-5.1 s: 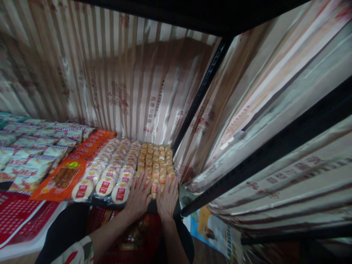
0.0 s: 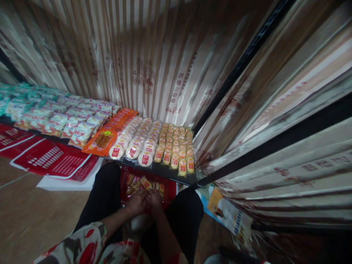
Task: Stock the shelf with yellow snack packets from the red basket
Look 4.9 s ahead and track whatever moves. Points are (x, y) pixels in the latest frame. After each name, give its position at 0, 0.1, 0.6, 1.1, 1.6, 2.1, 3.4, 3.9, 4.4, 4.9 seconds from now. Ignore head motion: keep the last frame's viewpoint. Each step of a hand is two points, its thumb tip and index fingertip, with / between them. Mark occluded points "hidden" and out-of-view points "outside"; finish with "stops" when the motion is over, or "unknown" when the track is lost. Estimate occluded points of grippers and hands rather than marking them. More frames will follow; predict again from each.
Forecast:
yellow snack packet with red label: (146, 183) (146, 183) (146, 184) (144, 186) (141, 187) (141, 188) (143, 184) (148, 184) (148, 190) (151, 189)
left hand: (146, 200)/(151, 195) (145, 202)/(151, 195) (143, 196)/(145, 193) (142, 189)/(142, 186) (142, 189)/(142, 188) (138, 190)/(140, 187) (143, 190)/(144, 183) (144, 191)/(146, 186) (143, 191)/(145, 187) (146, 192)/(149, 188)

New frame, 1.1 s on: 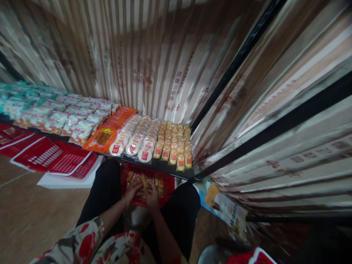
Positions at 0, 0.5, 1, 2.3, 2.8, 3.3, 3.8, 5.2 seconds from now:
yellow snack packet with red label: (144, 181) (141, 182) (141, 183) (143, 179) (148, 179) (148, 184) (151, 184) (171, 164)
left hand: (142, 184)/(142, 182) (142, 184)/(142, 183) (138, 185)/(140, 183) (143, 185)/(144, 178) (144, 186)/(146, 181) (143, 186)/(145, 182) (146, 187)/(149, 182) (165, 171)/(169, 161)

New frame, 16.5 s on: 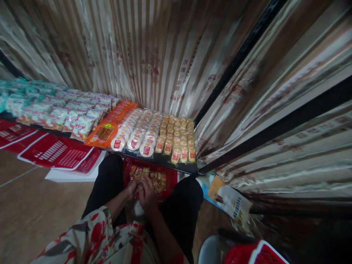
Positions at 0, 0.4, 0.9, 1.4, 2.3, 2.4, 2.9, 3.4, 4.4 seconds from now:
yellow snack packet with red label: (138, 183) (147, 179) (149, 175) (149, 175) (152, 179) (153, 179) (159, 173) (165, 159) (166, 153)
right hand: (142, 189)/(139, 180) (147, 187)/(147, 178) (148, 182)/(148, 178) (151, 180)/(151, 178) (155, 187)/(153, 180) (155, 187)/(154, 181) (161, 181)/(160, 175) (166, 168)/(168, 161) (166, 165)/(169, 156)

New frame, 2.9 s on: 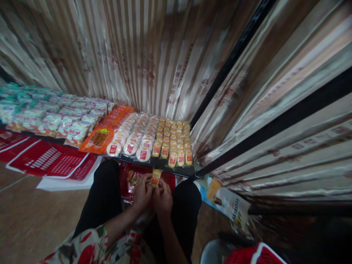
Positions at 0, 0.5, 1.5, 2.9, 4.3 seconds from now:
yellow snack packet with red label: (156, 177) (162, 163) (163, 157) stops
left hand: (149, 183)/(153, 177) (156, 170)/(159, 163) (156, 164)/(160, 157) (157, 165)/(162, 159) (157, 167)/(162, 160)
right hand: (158, 186)/(157, 179) (162, 172)/(165, 165) (163, 169)/(165, 160) (164, 172)/(164, 163) (168, 172)/(169, 161)

